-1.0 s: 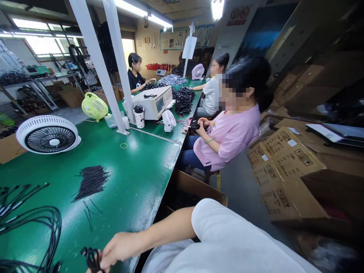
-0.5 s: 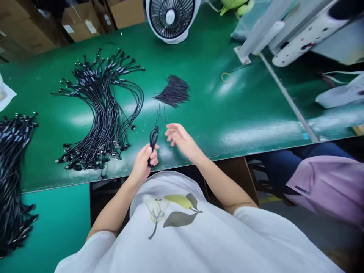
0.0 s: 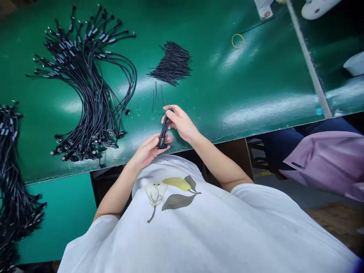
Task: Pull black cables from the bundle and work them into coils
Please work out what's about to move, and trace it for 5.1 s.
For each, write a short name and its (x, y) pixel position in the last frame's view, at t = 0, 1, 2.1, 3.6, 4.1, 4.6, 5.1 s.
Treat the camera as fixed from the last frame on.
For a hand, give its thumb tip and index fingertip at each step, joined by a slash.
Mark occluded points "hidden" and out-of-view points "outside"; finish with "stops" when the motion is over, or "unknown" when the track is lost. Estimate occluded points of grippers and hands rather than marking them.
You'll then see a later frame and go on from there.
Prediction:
black cable: (165, 129) (170, 122) (270, 66) (245, 87) stops
black cable: hidden hidden hidden (109, 147) (124, 132) (125, 142) (134, 134)
left hand: (160, 137)/(166, 135) (161, 136)/(157, 127) (125, 129)/(119, 125) (92, 166)/(99, 164) (93, 153)/(101, 157) (121, 142)/(128, 142) (128, 142)/(138, 146)
right hand: (165, 111)/(164, 110) (169, 115)/(170, 116) (265, 63)/(269, 62) (129, 141)/(132, 141) (149, 118)/(148, 115) (142, 152)/(148, 151) (136, 125)/(138, 132)

